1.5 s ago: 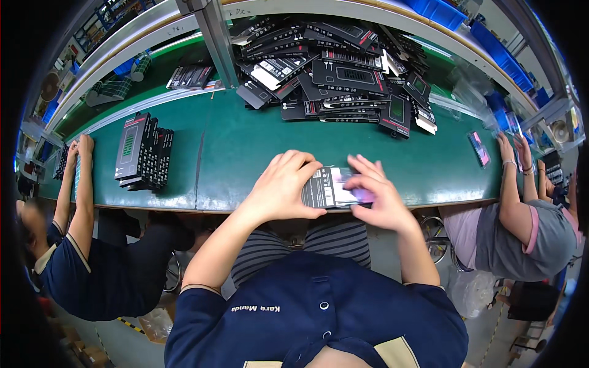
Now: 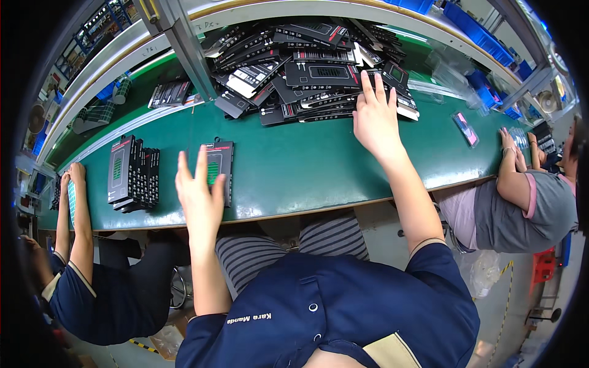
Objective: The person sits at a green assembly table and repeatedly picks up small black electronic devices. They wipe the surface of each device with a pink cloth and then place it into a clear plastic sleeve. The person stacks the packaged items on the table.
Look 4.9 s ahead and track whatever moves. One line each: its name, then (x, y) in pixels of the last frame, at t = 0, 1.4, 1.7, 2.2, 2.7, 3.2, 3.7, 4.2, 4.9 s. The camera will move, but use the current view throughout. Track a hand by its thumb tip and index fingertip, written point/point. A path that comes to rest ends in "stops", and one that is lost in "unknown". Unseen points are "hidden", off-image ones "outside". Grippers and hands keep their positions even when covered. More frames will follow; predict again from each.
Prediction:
black battery retail box: (321, 75) (293, 179) (297, 185) (299, 166) (299, 168) (217, 165) (215, 172) stops
black battery retail box: hidden (313, 85) (313, 85) (313, 85) (313, 85) (309, 92) (325, 197) (295, 180) (303, 159)
battery in clear plastic tray: (466, 129) (350, 175) hidden hidden hidden hidden hidden hidden hidden
battery in clear plastic tray: hidden (432, 126) (432, 126) (432, 126) (432, 126) (432, 126) (440, 121) (367, 168) hidden
left hand: (221, 180)/(205, 151) (306, 203)/(301, 159) (313, 200)/(309, 148) (290, 153)/(276, 144) (273, 158)/(264, 145) (232, 174)/(209, 147) (317, 215)/(333, 188) (310, 204)/(305, 157) (331, 174)/(289, 136)
right hand: (356, 112)/(359, 99) (357, 193)/(357, 169) (337, 194)/(316, 170) (323, 154)/(317, 148) (297, 181)/(322, 166) (300, 150)/(304, 123) (436, 131)/(443, 124) (367, 184)/(380, 169) (332, 154)/(313, 138)

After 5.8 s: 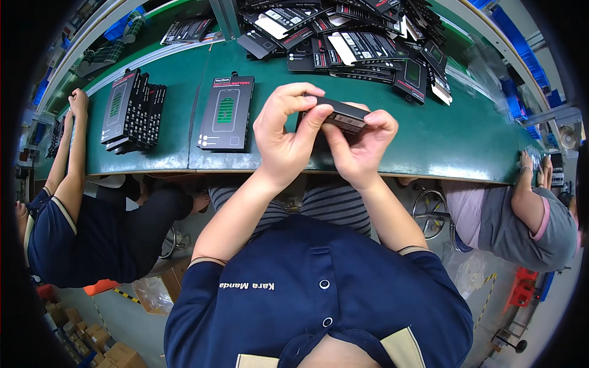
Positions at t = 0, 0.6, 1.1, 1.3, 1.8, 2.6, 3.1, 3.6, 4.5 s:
black battery retail box: (333, 120) (229, 98) (171, 99) (166, 102) (136, 98) (126, 106) stops
left hand: (317, 105)/(310, 93) (250, 120)/(246, 100) (192, 114)/(196, 102) (188, 113)/(189, 102) (156, 108)/(156, 99) (188, 158)/(169, 140) (166, 299)/(156, 299) (256, 311)/(247, 310) (245, 311)/(244, 303)
right hand: (328, 127)/(363, 117) (297, 157)/(304, 153) (296, 164)/(303, 159) (298, 163)/(304, 159) (301, 157)/(306, 155) (309, 169)/(284, 131) (249, 158)/(205, 139) (172, 173)/(154, 162) (174, 174)/(156, 165)

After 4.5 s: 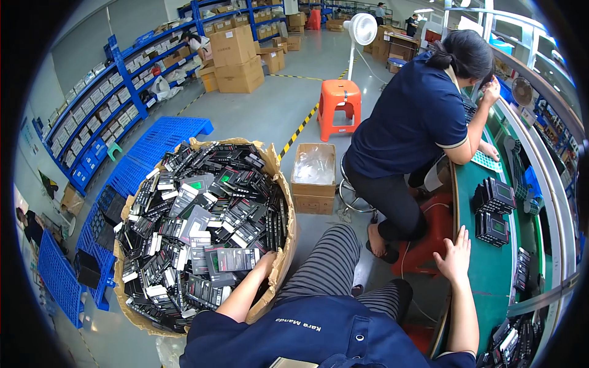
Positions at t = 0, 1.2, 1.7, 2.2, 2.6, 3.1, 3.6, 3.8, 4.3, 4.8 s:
left hand: (277, 252)/(283, 254) (286, 261)/(284, 256) stops
right hand: (436, 256)/(447, 242) (439, 250)/(451, 235) stops

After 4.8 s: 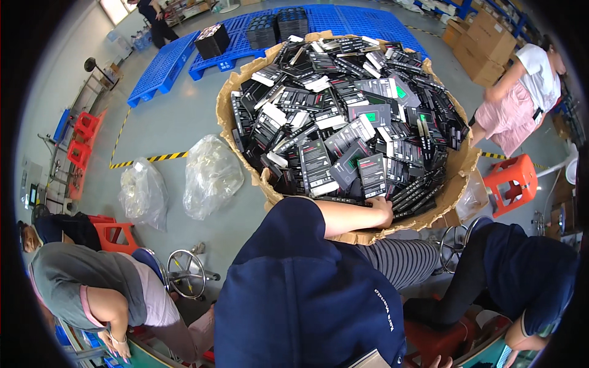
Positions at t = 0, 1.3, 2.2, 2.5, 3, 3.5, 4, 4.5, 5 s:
bunch of black retail boxes: hidden hidden (359, 199) (356, 196) (369, 196) (404, 193) (410, 167) (421, 172) (506, 352)
left hand: (381, 220)/(384, 214) (368, 222)/(375, 212) (372, 225)/(371, 212) (375, 223)/(375, 211) (391, 197)/(381, 185) (392, 211)/(403, 174) (399, 183)/(402, 163) (411, 177)/(427, 144) (481, 349)/(509, 344)
right hand: (439, 354)/(451, 356) (438, 354)/(450, 357) (438, 354)/(450, 357) (438, 354)/(450, 357) (436, 359)/(449, 359) (431, 360)/(444, 361) (438, 347)/(447, 352) (411, 355)/(424, 357) outside

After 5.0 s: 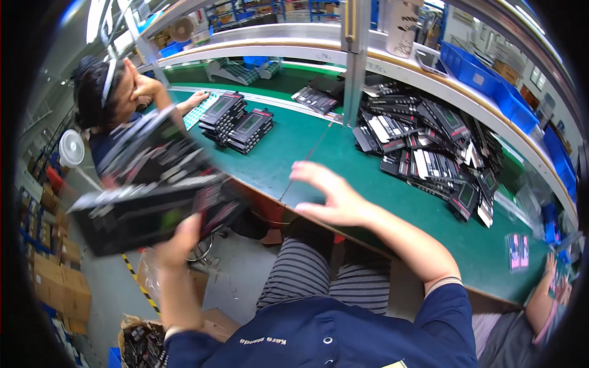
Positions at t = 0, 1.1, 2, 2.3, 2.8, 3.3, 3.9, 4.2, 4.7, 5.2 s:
bunch of black retail boxes: (155, 193) (380, 177) (379, 166) stops
black battery retail box: hidden hidden (379, 154) (365, 151) (371, 209) (378, 238) (404, 219) (400, 219) (344, 210) (302, 176)
battery in clear plastic tray: (514, 252) (514, 252) (510, 246) (490, 247) (450, 245) (403, 247) hidden hidden hidden hidden
battery in clear plastic tray: (524, 251) (524, 251) (524, 251) (524, 251) (524, 251) (524, 251) (524, 251) (524, 251) (524, 251) (510, 243)
left hand: (183, 221)/(154, 192) (357, 200)/(358, 151) (375, 182)/(387, 145) (358, 170)/(362, 157) (364, 251)/(365, 234) (372, 252)/(394, 218) (406, 200)/(393, 195) (405, 202)/(394, 195) (341, 202)/(333, 175) (349, 153)/(342, 140)
right hand: (302, 212)/(297, 178) (384, 212)/(390, 183) (500, 244)/(508, 245) (488, 251)/(497, 245) (440, 253)/(461, 241) (391, 259)/(395, 222) (422, 221)/(425, 211) (425, 219)/(433, 214) (351, 252)/(364, 253) (496, 242)/(512, 243)

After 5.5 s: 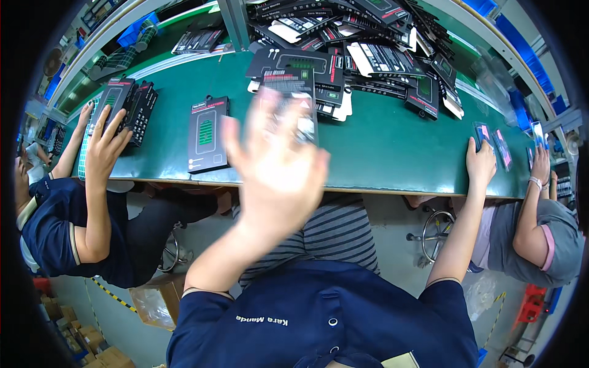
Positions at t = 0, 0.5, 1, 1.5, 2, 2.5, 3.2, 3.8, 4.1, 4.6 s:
black battery retail box: (290, 106) (320, 168) (331, 172) (343, 142) (346, 143) (248, 153) (205, 133) stops
black battery retail box: (294, 64) (294, 64) (294, 64) (294, 64) (294, 64) (294, 64) (270, 124) (315, 156) (325, 162) (333, 170)
battery in clear plastic tray: (483, 138) (412, 156) hidden hidden hidden hidden hidden hidden hidden hidden
battery in clear plastic tray: (502, 149) (502, 149) (502, 149) (502, 149) (502, 149) (502, 149) (502, 149) (462, 140) (407, 157) hidden
left hand: (317, 158)/(305, 155) (317, 191)/(347, 153) (339, 191)/(345, 135) (339, 110)/(315, 107) (337, 116)/(325, 111) (250, 153)/(211, 113) (323, 175)/(307, 145) (290, 159)/(281, 137) (331, 190)/(331, 150) (339, 189)/(347, 134)
right hand: (472, 139)/(485, 142) (407, 174)/(418, 162) (375, 186)/(357, 168) (376, 131)/(371, 114) (376, 131)/(388, 118) (296, 197)/(305, 188) (391, 148)/(399, 133) (450, 149)/(459, 145) (399, 175)/(416, 162) (375, 190)/(355, 167)

